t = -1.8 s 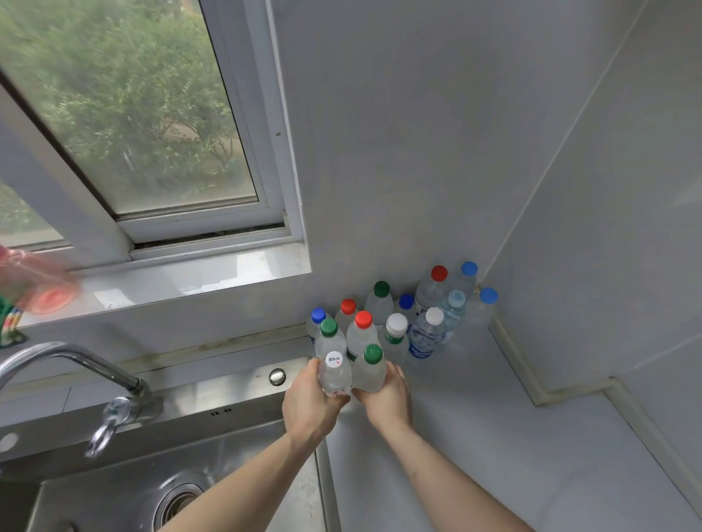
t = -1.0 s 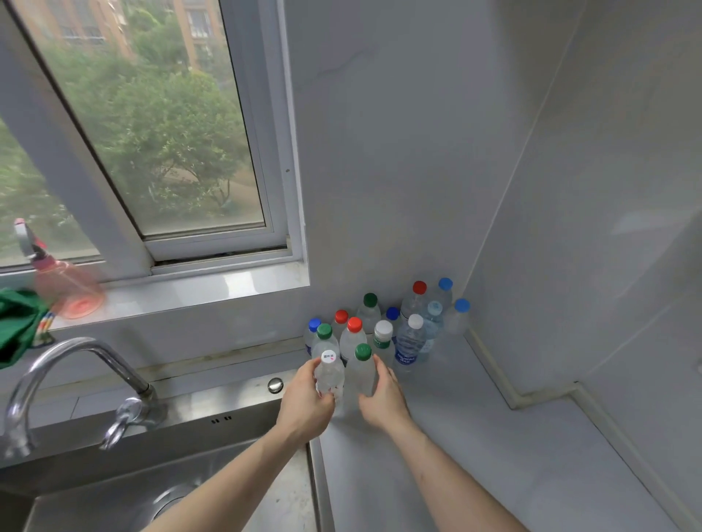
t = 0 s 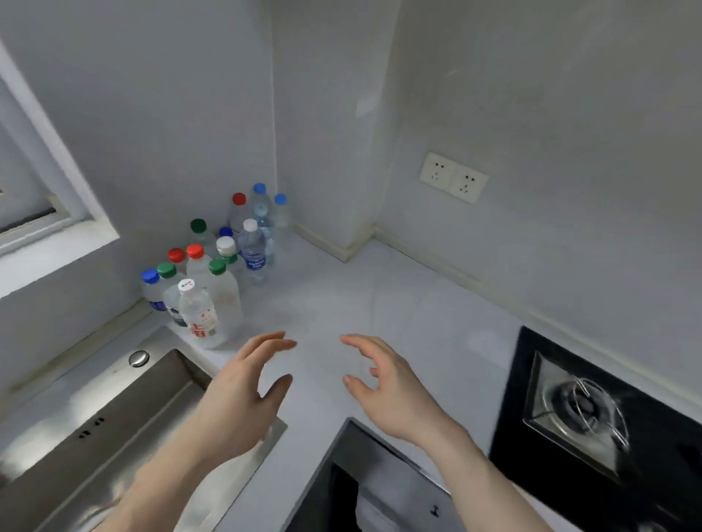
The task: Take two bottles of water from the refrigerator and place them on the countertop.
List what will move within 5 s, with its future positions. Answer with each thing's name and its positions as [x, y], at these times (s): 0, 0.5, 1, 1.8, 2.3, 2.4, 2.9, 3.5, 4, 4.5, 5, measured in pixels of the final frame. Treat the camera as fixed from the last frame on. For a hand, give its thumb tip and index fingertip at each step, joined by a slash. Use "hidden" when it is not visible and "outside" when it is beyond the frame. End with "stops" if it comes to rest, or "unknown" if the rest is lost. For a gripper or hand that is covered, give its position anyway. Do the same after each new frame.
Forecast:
left hand: [288, 374]/[296, 343] [431, 449]/[456, 427] outside unknown
right hand: [350, 373]/[342, 336] [539, 496]/[548, 439] outside unknown

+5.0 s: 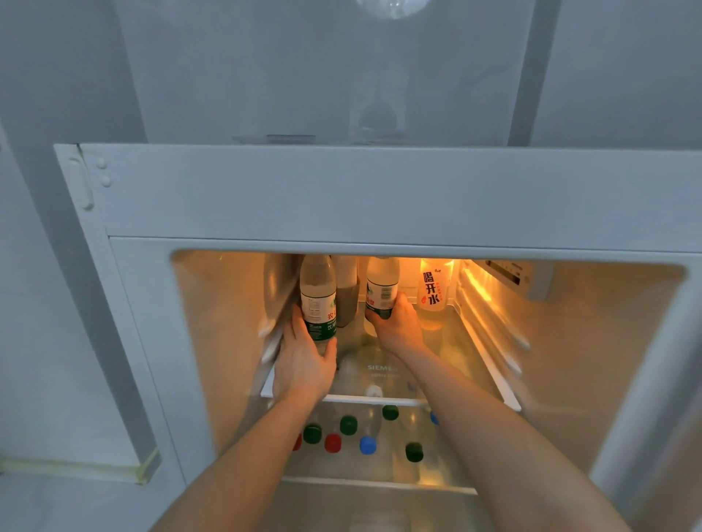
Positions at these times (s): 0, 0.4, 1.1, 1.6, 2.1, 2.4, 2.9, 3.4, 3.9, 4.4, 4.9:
green-capped bottle with green-white label: [318, 299] [321, 302] [329, 310] [334, 315] [338, 324] [339, 359] outside hidden hidden hidden hidden
green-capped bottle with green-white label: [382, 291] [393, 309] [405, 316] [405, 319] [405, 323] [413, 335] outside hidden hidden hidden hidden
left hand: [333, 338]/[298, 304] [338, 339]/[308, 310] [350, 342]/[316, 316] [352, 346]/[327, 322] [357, 363]/[331, 334] [359, 387]/[334, 345] outside unknown
right hand: [365, 311]/[385, 294] [376, 333]/[396, 312] [381, 346]/[410, 322] [379, 345]/[406, 319] [379, 355]/[403, 326] [378, 362]/[408, 327] outside/[293, 496] unknown

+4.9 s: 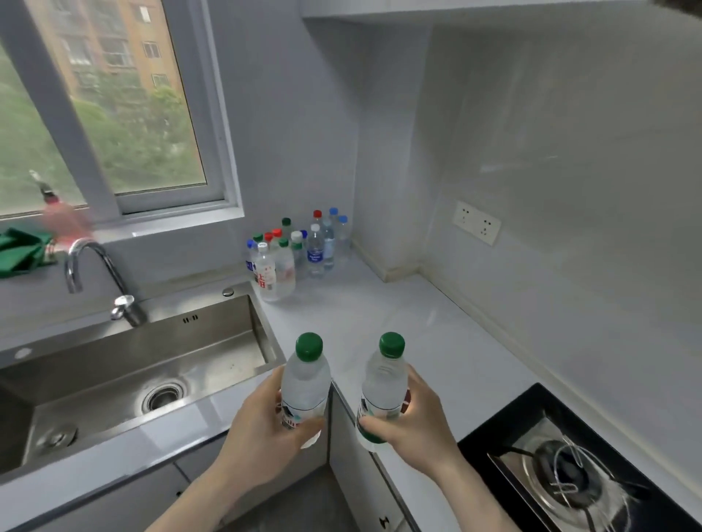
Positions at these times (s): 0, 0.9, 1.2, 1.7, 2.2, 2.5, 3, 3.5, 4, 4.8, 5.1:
green-capped bottle with green-white label: [305, 389] [299, 294] [304, 283] [311, 280] [312, 276] [312, 269] [310, 265] [310, 261] [307, 258] stops
green-capped bottle with green-white label: [383, 392] [342, 278] [342, 264] [345, 263] [337, 263] [333, 263] [328, 262] [326, 260] [322, 260] [321, 257] [320, 253]
left hand: [319, 424]/[310, 377] [304, 296]/[299, 275] [313, 280]/[304, 262] [321, 275]/[310, 262] [316, 269]/[309, 259] [314, 260]/[307, 242] [305, 245]/[308, 242] [304, 240]/[307, 238] [296, 244]/[307, 233] [290, 256]/[297, 231] [289, 265]/[295, 241]
right hand: [367, 419]/[377, 386] [330, 291]/[341, 278] [331, 275]/[341, 265] [336, 271]/[342, 261] [329, 272]/[336, 262] [327, 273]/[331, 260] [320, 270]/[327, 262] [321, 269]/[325, 259] [315, 270]/[320, 262] [314, 263]/[325, 251] [319, 257]/[330, 244]

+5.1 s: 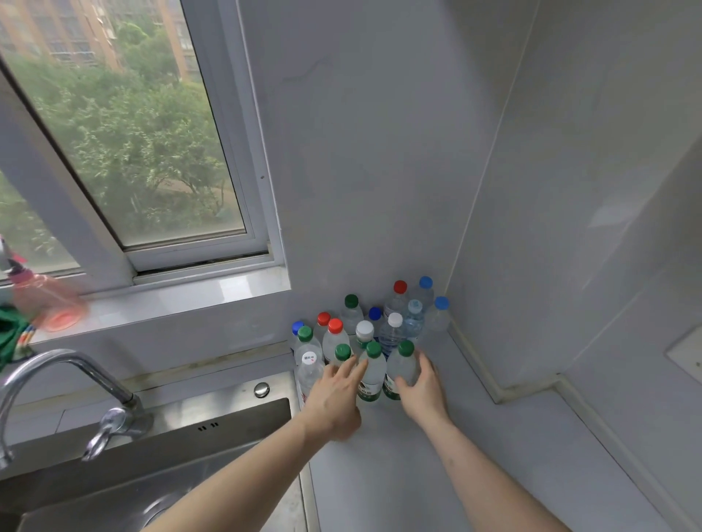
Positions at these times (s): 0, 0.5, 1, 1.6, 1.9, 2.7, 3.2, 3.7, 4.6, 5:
left hand: [347, 407]/[362, 355] [346, 455]/[365, 412] outside unknown
right hand: [397, 378]/[417, 350] [433, 454]/[441, 412] outside unknown

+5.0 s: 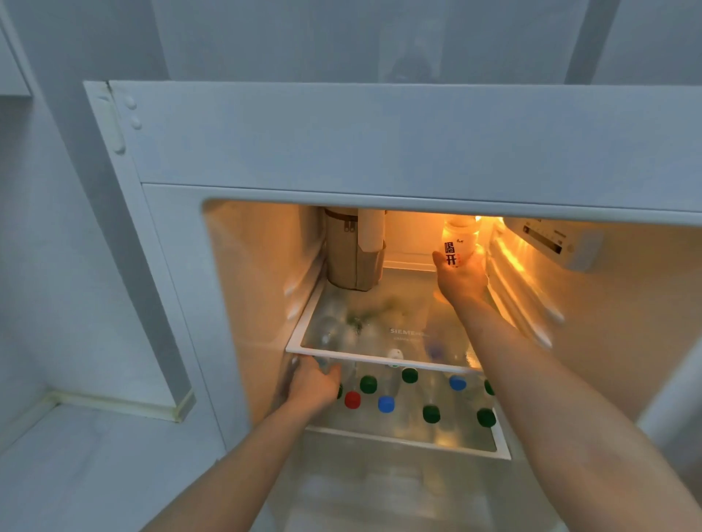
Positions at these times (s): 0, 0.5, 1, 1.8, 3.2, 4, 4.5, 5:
amber drink bottle with white cap: [458, 248] [443, 263] [435, 278] outside hidden hidden hidden hidden
small light-blue bottle with pale blue cap: [322, 363] [323, 368] [303, 394] outside hidden hidden hidden hidden
left hand: [336, 361]/[315, 356] [328, 368]/[315, 369] [304, 406]/[290, 419] outside unknown
right hand: [435, 252]/[463, 252] [420, 277]/[451, 270] [409, 296]/[442, 288] outside unknown

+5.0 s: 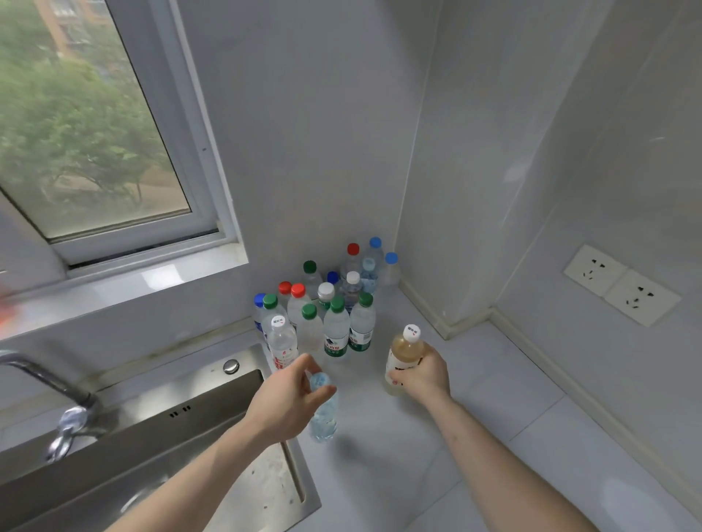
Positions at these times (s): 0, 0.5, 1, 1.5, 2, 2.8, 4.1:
amber drink bottle with white cap: [404, 360] [392, 321] [381, 304] stops
small light-blue bottle with pale blue cap: [322, 408] [341, 364] [346, 354] [384, 353] [413, 316] [401, 296] [401, 315]
left hand: [336, 382]/[320, 379] [346, 358]/[330, 357] [351, 352]/[337, 349] [388, 350]/[379, 339] [346, 328]/[344, 319] [317, 320]/[314, 311] [374, 463]/[389, 419]
right hand: [391, 377]/[402, 354] [381, 338]/[389, 322] [380, 325]/[383, 302] [368, 385]/[374, 357] [401, 326]/[413, 315] [394, 309]/[401, 296] [458, 505]/[474, 455]

